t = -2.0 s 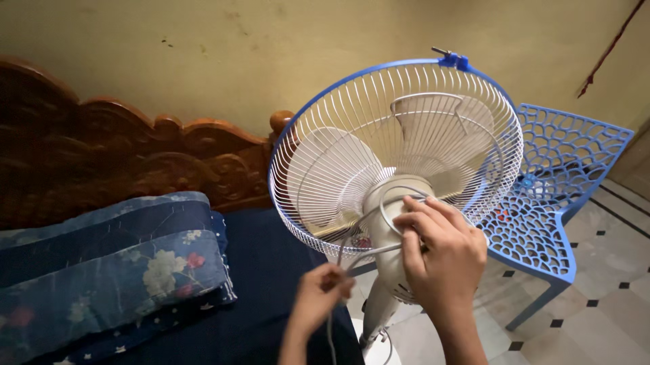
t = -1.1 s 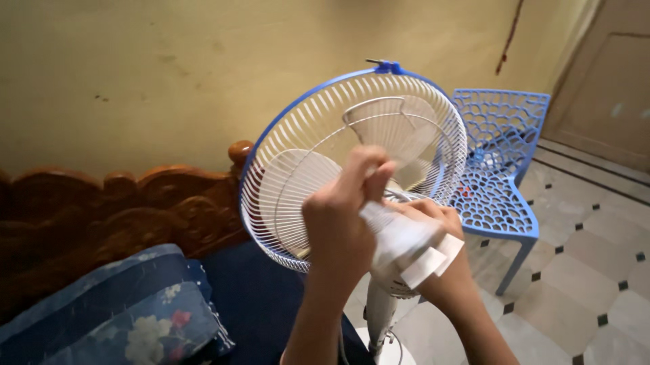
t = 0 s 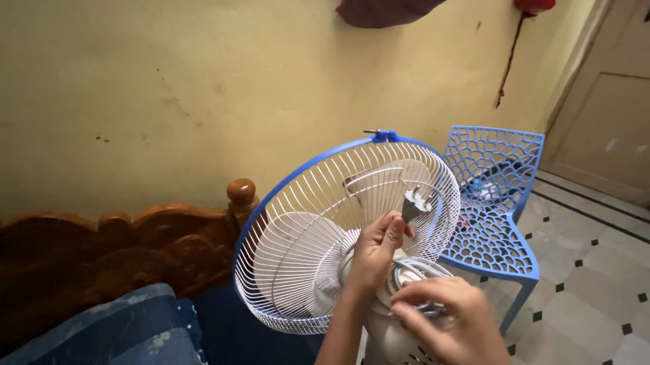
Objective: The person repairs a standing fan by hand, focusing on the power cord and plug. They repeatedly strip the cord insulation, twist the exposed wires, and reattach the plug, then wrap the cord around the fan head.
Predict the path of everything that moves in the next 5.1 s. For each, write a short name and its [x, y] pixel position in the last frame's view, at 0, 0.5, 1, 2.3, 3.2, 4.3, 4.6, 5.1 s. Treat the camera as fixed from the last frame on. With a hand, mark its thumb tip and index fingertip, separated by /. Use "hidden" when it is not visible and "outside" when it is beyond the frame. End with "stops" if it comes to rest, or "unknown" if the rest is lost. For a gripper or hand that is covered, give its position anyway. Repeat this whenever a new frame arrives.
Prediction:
left hand: [402, 220]/[412, 234] [394, 245]/[395, 248] [390, 246]/[389, 246] [387, 245]/[386, 250] [398, 252]/[390, 254] [402, 252]/[395, 246] [402, 254]/[394, 248] [397, 248]/[393, 244]
right hand: [403, 306]/[401, 296] [409, 222]/[405, 214] [426, 232]/[413, 225] [415, 232]/[407, 230] [416, 231]/[405, 223] [415, 233]/[410, 222] [416, 234]/[413, 232] [417, 230]/[407, 231]

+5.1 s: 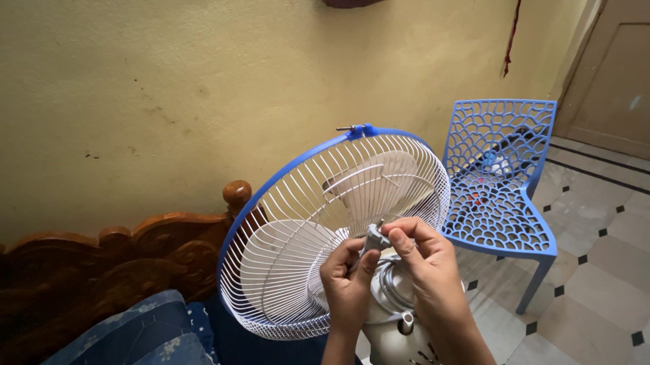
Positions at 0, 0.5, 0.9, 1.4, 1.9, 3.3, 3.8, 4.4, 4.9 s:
left hand: [378, 252]/[376, 246] [377, 251]/[375, 244] [382, 252]/[375, 244] [365, 244]/[378, 245] [367, 242]/[377, 244] [384, 248]/[382, 247] [386, 255]/[385, 258] [382, 253]/[385, 252] [373, 250]/[382, 260]
right hand: [396, 233]/[387, 233] [404, 227]/[400, 230] [389, 234]/[381, 227] [388, 236]/[382, 217] [387, 233]/[389, 231] [388, 236]/[381, 231] [415, 224]/[404, 217] [395, 232]/[380, 229] [390, 238]/[383, 234]

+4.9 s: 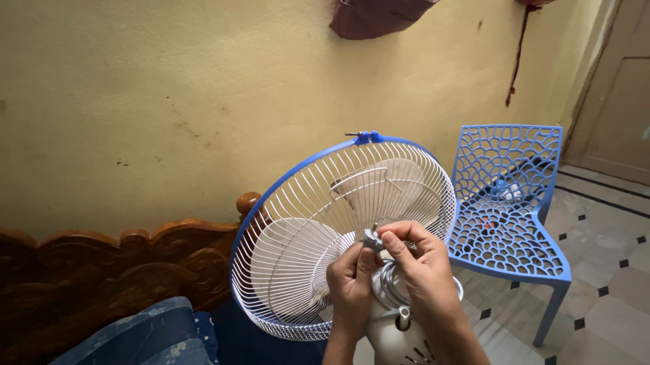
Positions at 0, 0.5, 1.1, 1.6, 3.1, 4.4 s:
left hand: [371, 247]/[380, 260] [365, 247]/[377, 263] [371, 248]/[378, 243] [363, 243]/[375, 256] stops

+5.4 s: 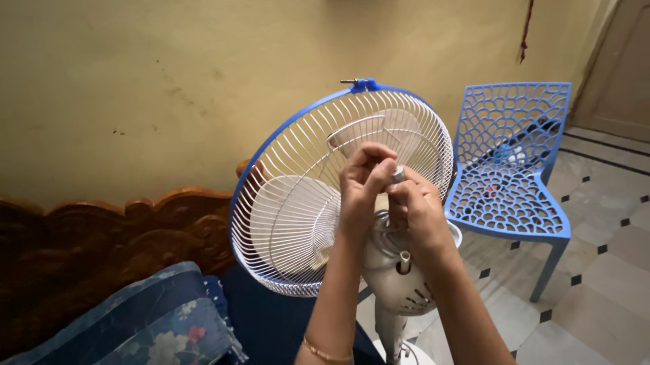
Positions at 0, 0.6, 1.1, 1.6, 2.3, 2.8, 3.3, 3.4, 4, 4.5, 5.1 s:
left hand: [389, 158]/[391, 153] [372, 184]/[386, 183] [363, 190]/[361, 191] [368, 179]/[374, 169] [361, 178]/[372, 166] [368, 180]/[369, 184] [371, 178]/[367, 184] [371, 179]/[368, 182] [371, 183]/[375, 180] [368, 182]/[368, 186] [372, 182]/[381, 176]
right hand: [395, 187]/[382, 182] [397, 189]/[389, 206] [396, 189]/[394, 212] [386, 189]/[380, 201] [390, 190]/[376, 197] [393, 192]/[380, 201] [393, 192]/[382, 201] [394, 193]/[383, 203] [390, 193]/[384, 212] [382, 195]/[376, 207] [386, 195]/[378, 209]

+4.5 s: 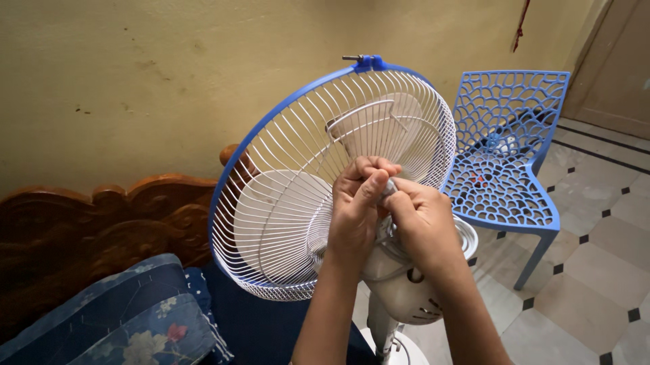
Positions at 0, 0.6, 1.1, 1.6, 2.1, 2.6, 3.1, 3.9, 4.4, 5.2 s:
grey power cord with plug: [388, 228] [390, 228] [389, 229] [391, 226] [389, 226] [390, 227] [402, 219] [412, 214] [406, 205] [403, 223]
left hand: [378, 177]/[378, 181] [382, 177]/[392, 170] [373, 172]/[388, 170] [381, 175]/[385, 180] [379, 172]/[375, 176] [377, 177]/[380, 172] [367, 170]/[386, 142] [413, 173]/[409, 165] [397, 180]/[396, 177] [355, 203]/[365, 200]
right hand: [393, 191]/[384, 204] [397, 192]/[387, 207] [397, 192]/[385, 205] [403, 190]/[390, 202] [399, 190]/[384, 196] [392, 191]/[379, 179] [410, 180]/[392, 174] [416, 171]/[411, 164] [429, 164]/[427, 155] [443, 173]/[440, 169]

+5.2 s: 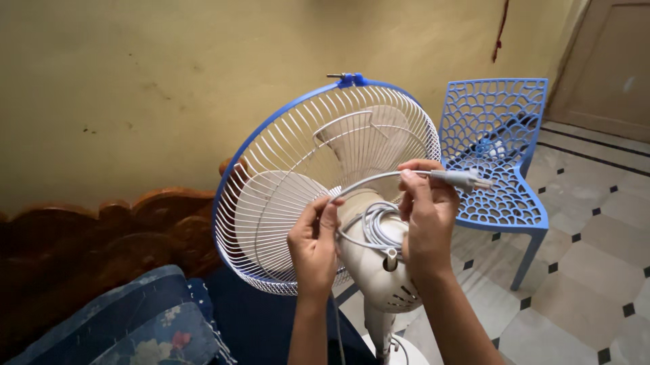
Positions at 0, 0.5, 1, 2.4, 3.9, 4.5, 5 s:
grey power cord with plug: [378, 220] [379, 226] [382, 216] [358, 191] [354, 171] [345, 171] [335, 182]
left hand: [334, 205]/[343, 201] [348, 181]/[359, 178] [383, 218]/[367, 163] [362, 229]/[359, 223] [337, 174]/[350, 160] [336, 175]/[343, 161] [324, 188]/[331, 172]
right hand: [409, 172]/[407, 169] [429, 178]/[422, 176] [414, 174]/[405, 172] [371, 185]/[359, 154] [440, 253]/[413, 220] [350, 327]/[379, 278] [384, 303]/[393, 291]

